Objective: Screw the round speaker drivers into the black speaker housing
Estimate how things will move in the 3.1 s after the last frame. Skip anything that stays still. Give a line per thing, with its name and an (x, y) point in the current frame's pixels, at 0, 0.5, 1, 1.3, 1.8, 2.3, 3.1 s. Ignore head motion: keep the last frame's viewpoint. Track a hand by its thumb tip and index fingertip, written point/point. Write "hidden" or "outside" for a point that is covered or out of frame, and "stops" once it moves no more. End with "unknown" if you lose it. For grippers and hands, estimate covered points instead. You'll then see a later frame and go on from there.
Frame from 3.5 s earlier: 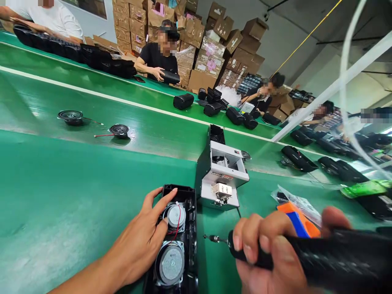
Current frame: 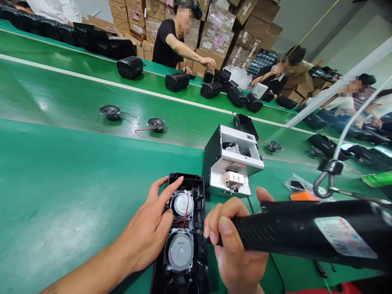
black electric screwdriver: (303, 230) (291, 227) (305, 227) outside (356, 232) (326, 246) (285, 265)
left hand: (162, 201)/(180, 179) (163, 200)/(181, 178) (163, 198)/(178, 179) (160, 189)/(171, 172) (157, 191)/(170, 170) (160, 195)/(173, 170) (162, 195)/(174, 170)
right hand: (227, 212)/(259, 188) (207, 218)/(232, 197) (224, 215)/(249, 190) (287, 170)/(362, 159) (283, 197)/(332, 187) unknown

